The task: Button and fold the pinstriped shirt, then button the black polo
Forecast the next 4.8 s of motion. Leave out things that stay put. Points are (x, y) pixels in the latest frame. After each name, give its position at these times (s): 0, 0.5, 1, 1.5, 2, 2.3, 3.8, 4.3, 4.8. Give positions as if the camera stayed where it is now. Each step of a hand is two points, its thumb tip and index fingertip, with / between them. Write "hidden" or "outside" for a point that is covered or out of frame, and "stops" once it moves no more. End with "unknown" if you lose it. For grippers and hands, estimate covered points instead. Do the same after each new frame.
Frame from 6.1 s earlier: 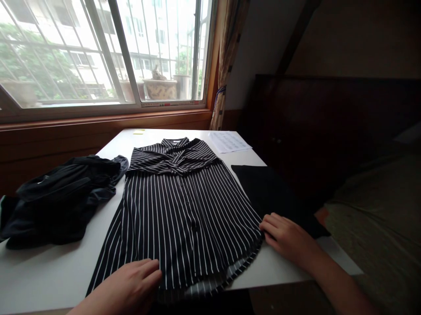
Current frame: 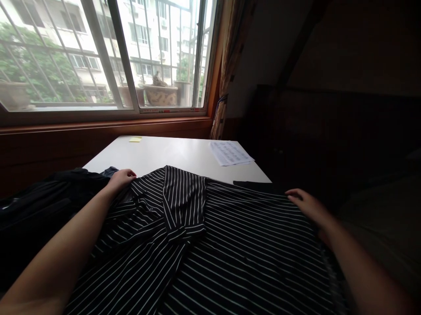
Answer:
black pinstriped shirt: (207, 245) (203, 244) (204, 240) (195, 226) (199, 222) (197, 219) (196, 238) (199, 239) (205, 242)
left hand: (136, 177)/(135, 178) (150, 170)/(151, 167) (170, 169)/(171, 168) (157, 163)/(156, 164) (165, 159)/(165, 160) (152, 171)/(152, 165) (76, 276)/(80, 261) unknown
right hand: (289, 196)/(286, 194) (277, 194)/(277, 192) (278, 194)/(277, 191) (254, 174)/(252, 172) (258, 172)/(258, 169) (263, 176)/(269, 173) (299, 278)/(301, 250) (338, 275)/(331, 247) (338, 273)/(325, 254)

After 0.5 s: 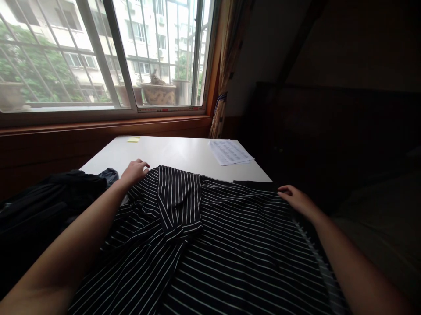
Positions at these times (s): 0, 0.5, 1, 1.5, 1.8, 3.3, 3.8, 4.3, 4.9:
black pinstriped shirt: (204, 245) (205, 241) (195, 227) (199, 222) (197, 220) (196, 240) (199, 240) (205, 243) (203, 244)
left hand: (149, 171)/(150, 168) (169, 169)/(170, 168) (155, 163)/(155, 164) (164, 159)/(163, 160) (151, 172)/(150, 165) (73, 282)/(77, 266) unknown
right hand: (278, 193)/(277, 191) (279, 193)/(278, 190) (254, 173)/(252, 172) (259, 171)/(258, 168) (263, 175)/(270, 172) (302, 280)/(303, 250) (342, 276)/(334, 247) (341, 274)/(328, 254) (283, 197)/(282, 198)

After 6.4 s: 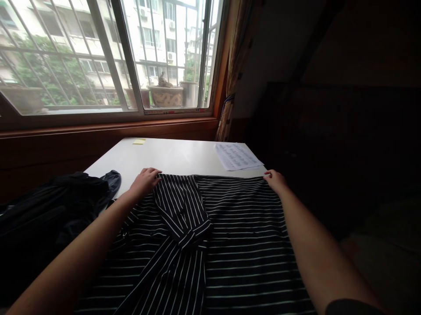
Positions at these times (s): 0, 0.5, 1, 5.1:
black pinstriped shirt: (204, 238) (202, 231) (203, 232) (206, 253)
left hand: (160, 179)/(161, 176) (161, 172)/(160, 173) (173, 176)/(175, 176) unknown
right hand: (265, 177)/(264, 175) (262, 175)/(259, 174) (252, 177)/(249, 176) outside

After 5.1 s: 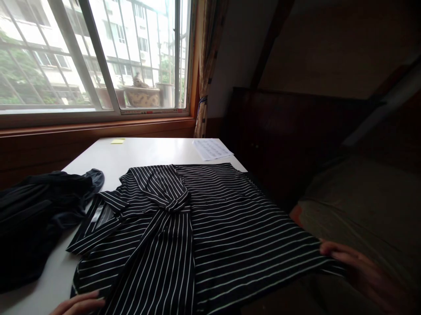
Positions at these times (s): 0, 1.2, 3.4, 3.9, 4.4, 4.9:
black pinstriped shirt: (191, 226) (189, 219) (177, 210) (176, 209) stops
right hand: (333, 250)/(325, 250) (328, 250)/(314, 241) (275, 159)/(274, 156) (235, 169)/(234, 169) (236, 163)/(235, 162) (232, 169)/(231, 166)

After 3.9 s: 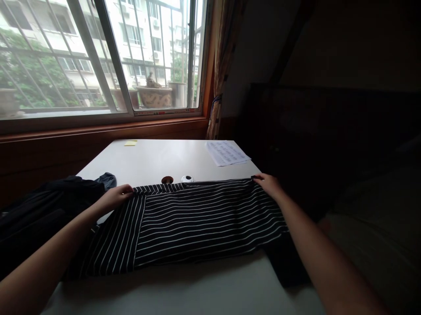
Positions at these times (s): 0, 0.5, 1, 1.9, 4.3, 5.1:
black pinstriped shirt: (187, 222) (190, 219) (188, 217) (188, 215) (181, 228) (192, 228)
left hand: (136, 194)/(134, 195) (140, 183)/(140, 185) (141, 183)/(144, 179) (169, 196)/(173, 185) unknown
right hand: (254, 179)/(253, 178) (255, 172)/(253, 170) (250, 178)/(248, 173) (277, 199)/(274, 193) (381, 206)/(360, 196) (264, 184)/(263, 181)

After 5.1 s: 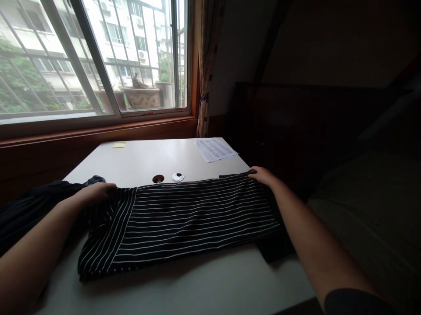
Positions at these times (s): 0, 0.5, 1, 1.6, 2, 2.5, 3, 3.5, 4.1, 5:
left hand: (114, 193)/(116, 192) (116, 188)/(121, 182) (172, 207)/(175, 192) (168, 198)/(168, 185) (148, 190)/(146, 181) (132, 189)/(128, 182) (130, 193)/(133, 183) (98, 199)/(89, 190) (104, 247)/(105, 224) (96, 260)/(93, 233)
right hand: (249, 175)/(248, 173) (261, 170)/(257, 168) (210, 206)/(208, 191) (195, 198)/(198, 184) (220, 187)/(223, 177) (235, 183)/(239, 177) (240, 183)/(243, 178) (248, 187)/(255, 186) (261, 202)/(266, 199) (276, 206)/(275, 203)

